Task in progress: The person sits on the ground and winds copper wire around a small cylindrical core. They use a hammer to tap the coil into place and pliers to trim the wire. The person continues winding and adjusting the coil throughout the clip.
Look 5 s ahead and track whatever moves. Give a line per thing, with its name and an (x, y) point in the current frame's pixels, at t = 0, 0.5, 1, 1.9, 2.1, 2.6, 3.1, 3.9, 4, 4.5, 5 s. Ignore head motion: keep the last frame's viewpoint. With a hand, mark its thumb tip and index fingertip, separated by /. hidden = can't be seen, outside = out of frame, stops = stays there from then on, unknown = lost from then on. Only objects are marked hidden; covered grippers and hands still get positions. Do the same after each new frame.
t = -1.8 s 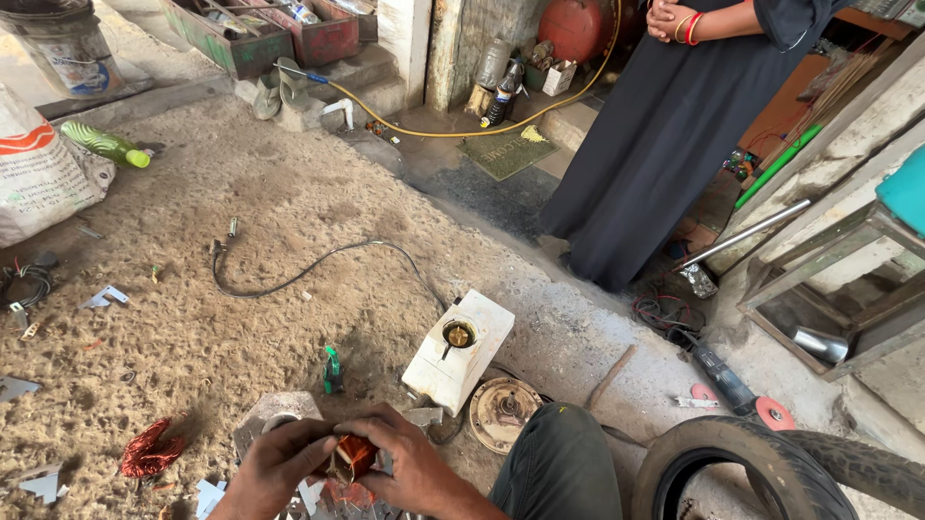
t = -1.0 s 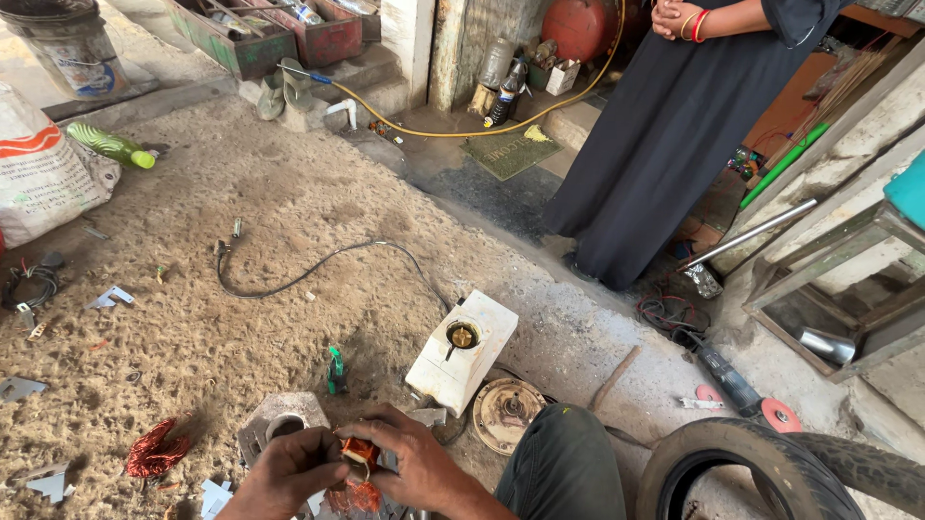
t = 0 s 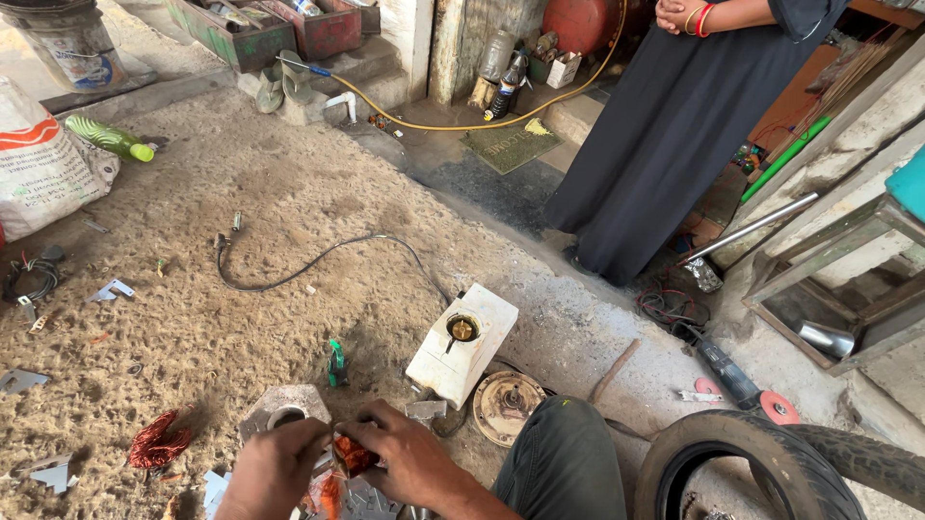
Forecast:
copper wire coil on a small bobbin: (353, 454) (391, 404) (394, 410) (387, 423) (381, 425) (368, 437) (394, 416) (388, 414) (389, 412) (385, 423) (390, 411)
left hand: (323, 441)/(323, 435) (342, 461)/(346, 453) (331, 448)/(329, 403) (345, 436)/(349, 421) (358, 449)/(352, 427) (341, 429)/(335, 428) (297, 427)/(300, 414) (365, 454)/(353, 411) (359, 446)/(352, 410) (318, 405)/(328, 421) (278, 428)/(285, 409)
right hand: (362, 480)/(343, 432) (373, 436)/(382, 389) (376, 434)/(388, 387) (371, 451)/(378, 399) (369, 453)/(372, 402) (365, 462)/(360, 411) (376, 439)/(394, 391) (372, 438)/(387, 390) (373, 437)/(388, 389) (374, 446)/(378, 399) (374, 439)/(385, 390)

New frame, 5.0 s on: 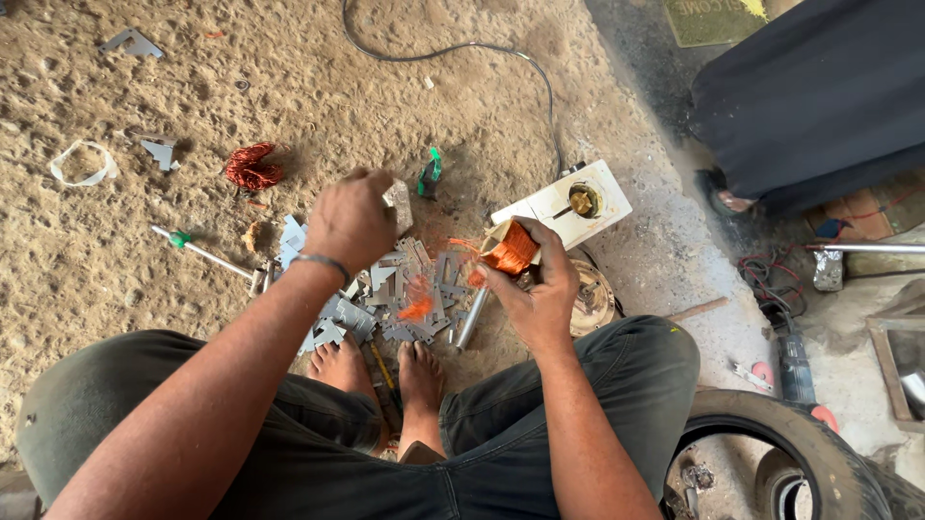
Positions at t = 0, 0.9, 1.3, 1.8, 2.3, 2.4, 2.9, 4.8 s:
copper wire coil on a small bobbin: (509, 247) (497, 250) (476, 263) (503, 250) (500, 250) (499, 251) (492, 253) (244, 264)
left hand: (383, 207)/(394, 192) (462, 239)/(462, 235) (400, 166)/(407, 190) (435, 228)/(453, 179) (462, 245)/(457, 235) (460, 250)/(460, 231) (470, 239)/(456, 227) (283, 274)/(270, 240)
right hand: (480, 266)/(514, 223) (470, 266)/(503, 221) (457, 278)/(483, 229) (478, 263)/(514, 223) (474, 264)/(512, 222) (473, 266)/(509, 223) (468, 267)/(505, 224) (528, 445)/(550, 443)

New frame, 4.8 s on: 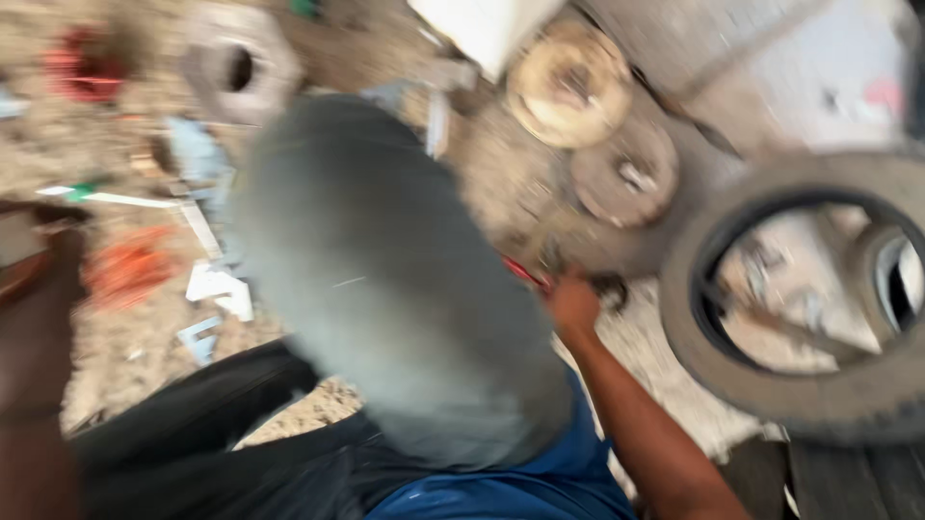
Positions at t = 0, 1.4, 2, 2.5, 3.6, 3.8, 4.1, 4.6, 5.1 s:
copper wire coil on a small bobbin: (26, 248) (198, 128) (228, 150) (272, 191) (181, 229) (174, 255) (185, 258) (199, 227) (180, 145)
red-handled pliers: (529, 274) (315, 212) (324, 207) (409, 204) (452, 252) (427, 299) (387, 325) (396, 290) (378, 272)
left hand: (94, 237)/(50, 200) (215, 141)/(115, 46) (242, 135)/(139, 34) (306, 256)/(294, 201) (240, 222)/(173, 189) (238, 244)/(174, 220) (195, 238)/(160, 210) (192, 212)/(189, 167) (192, 169)/(153, 108)
right hand: (536, 287)/(562, 276) (318, 253)/(332, 212) (337, 242)/(338, 200) (438, 225)/(460, 217) (459, 332)/(448, 263) (440, 387)/(424, 343) (412, 413)/(415, 377) (412, 367)/(401, 299) (403, 341)/(399, 270)

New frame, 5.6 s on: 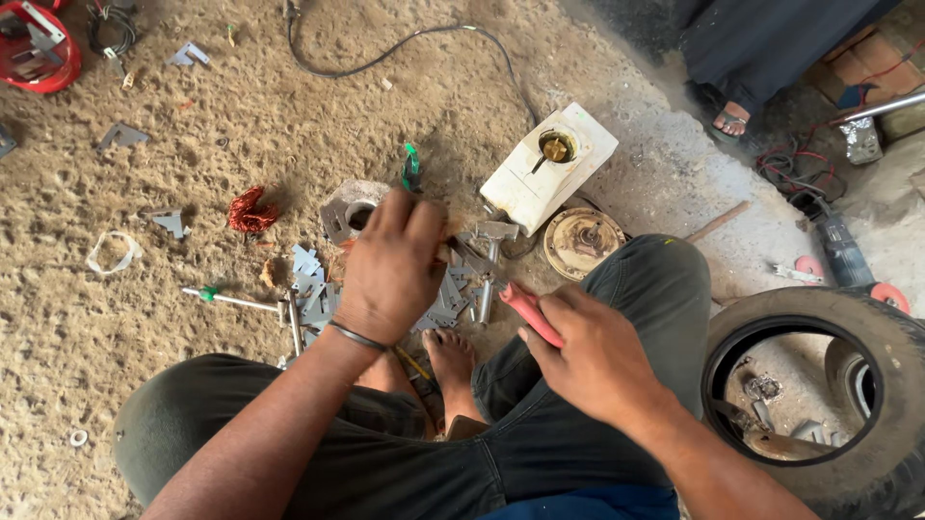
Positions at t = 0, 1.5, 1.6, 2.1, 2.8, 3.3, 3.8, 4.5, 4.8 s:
copper wire coil on a small bobbin: (439, 238) (441, 258) (440, 256) (379, 213) (456, 239) (462, 250) (438, 249) stops
red-handled pliers: (516, 299) (476, 369) (469, 365) (494, 280) (549, 287) stops
left hand: (435, 252)/(435, 214) (447, 258)/(440, 224) (446, 257)/(437, 223) (425, 218)/(397, 191) (483, 253)/(465, 205) (451, 248)/(434, 221) (418, 243)/(417, 230) (428, 239)/(427, 224) (431, 250)/(423, 241)
right hand: (527, 336)/(543, 321) (512, 388)/(507, 424) (504, 384)/(503, 424) (499, 310)/(489, 312) (458, 264)/(451, 229) (450, 262)/(460, 220) (438, 251)/(442, 217) (440, 258)/(452, 213) (443, 263)/(452, 221)

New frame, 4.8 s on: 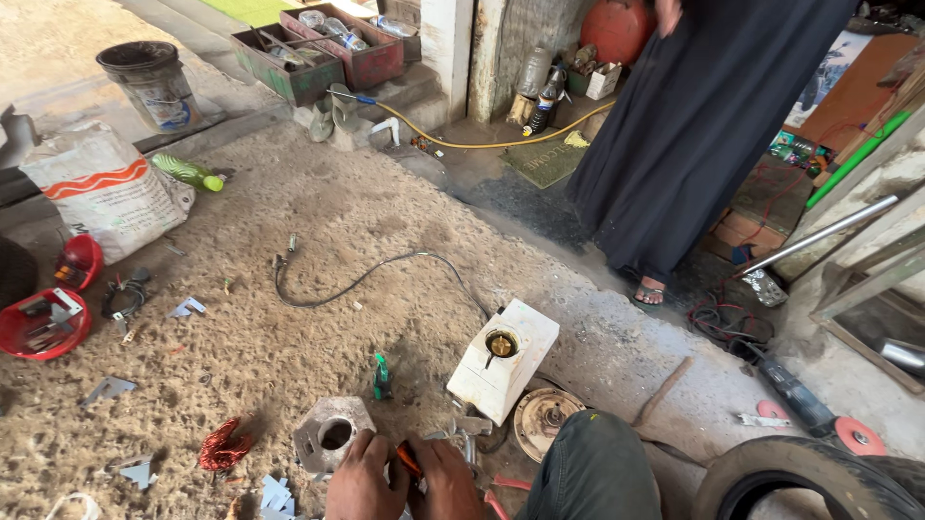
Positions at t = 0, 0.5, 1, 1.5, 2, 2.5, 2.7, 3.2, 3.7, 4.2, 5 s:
copper wire coil on a small bobbin: (408, 458) (410, 446) (421, 459) (421, 455) (404, 462) (431, 443) (424, 455) (408, 472) (410, 465) (422, 465) (368, 436)
left hand: (396, 465)/(388, 457) (381, 435)/(367, 424) (401, 466)/(393, 454) (400, 453)/(404, 443) (365, 435)/(369, 445) (385, 466)/(387, 442) (409, 472)/(401, 416) (399, 449)/(384, 444) (386, 431)/(397, 442) (385, 425)/(384, 434) (373, 417)/(375, 415)
right hand: (409, 477)/(413, 432) (423, 474)/(422, 446) (407, 477)/(409, 423) (410, 477)/(424, 434) (394, 489)/(402, 448) (422, 463)/(430, 434) (410, 476)/(419, 446) (397, 485)/(401, 473) (391, 495)/(391, 449) (421, 487)/(413, 483) (432, 440)/(431, 425)

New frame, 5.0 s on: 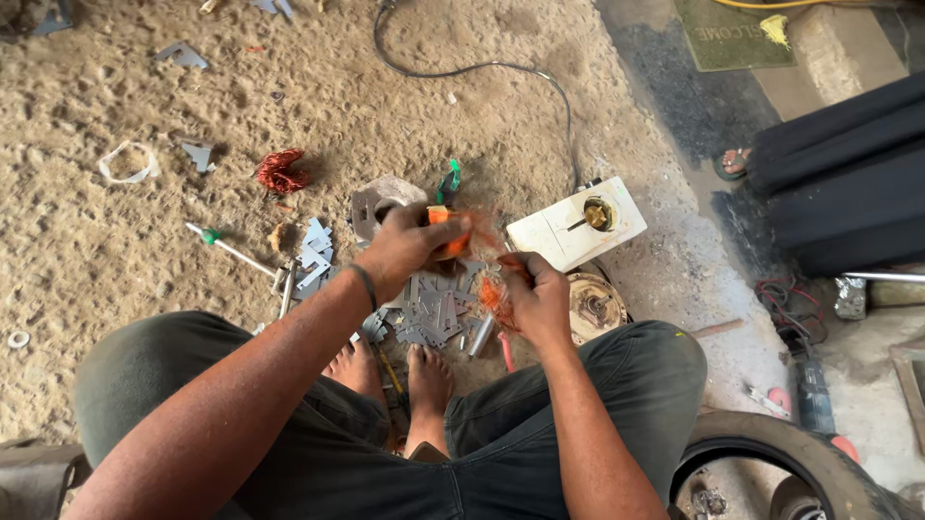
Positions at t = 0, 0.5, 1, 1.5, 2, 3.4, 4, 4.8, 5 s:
copper wire coil on a small bobbin: (447, 234) (462, 254) (471, 263) (461, 269) (411, 209) (426, 220) (460, 274) (457, 296) (459, 300)
left hand: (464, 218)/(458, 218) (471, 225)/(472, 243) (483, 242)/(483, 233) (483, 239)/(463, 249) (412, 165)/(415, 195) (424, 172)/(426, 197) (469, 236)/(461, 255) (476, 249)/(460, 269) (477, 251)/(462, 271)
right hand: (501, 270)/(504, 255) (474, 282)/(489, 252) (498, 280)/(493, 278) (517, 283)/(512, 281) (473, 314)/(457, 310) (472, 307)/(458, 303) (475, 286)/(473, 271) (477, 306)/(488, 297) (476, 310)/(487, 301)

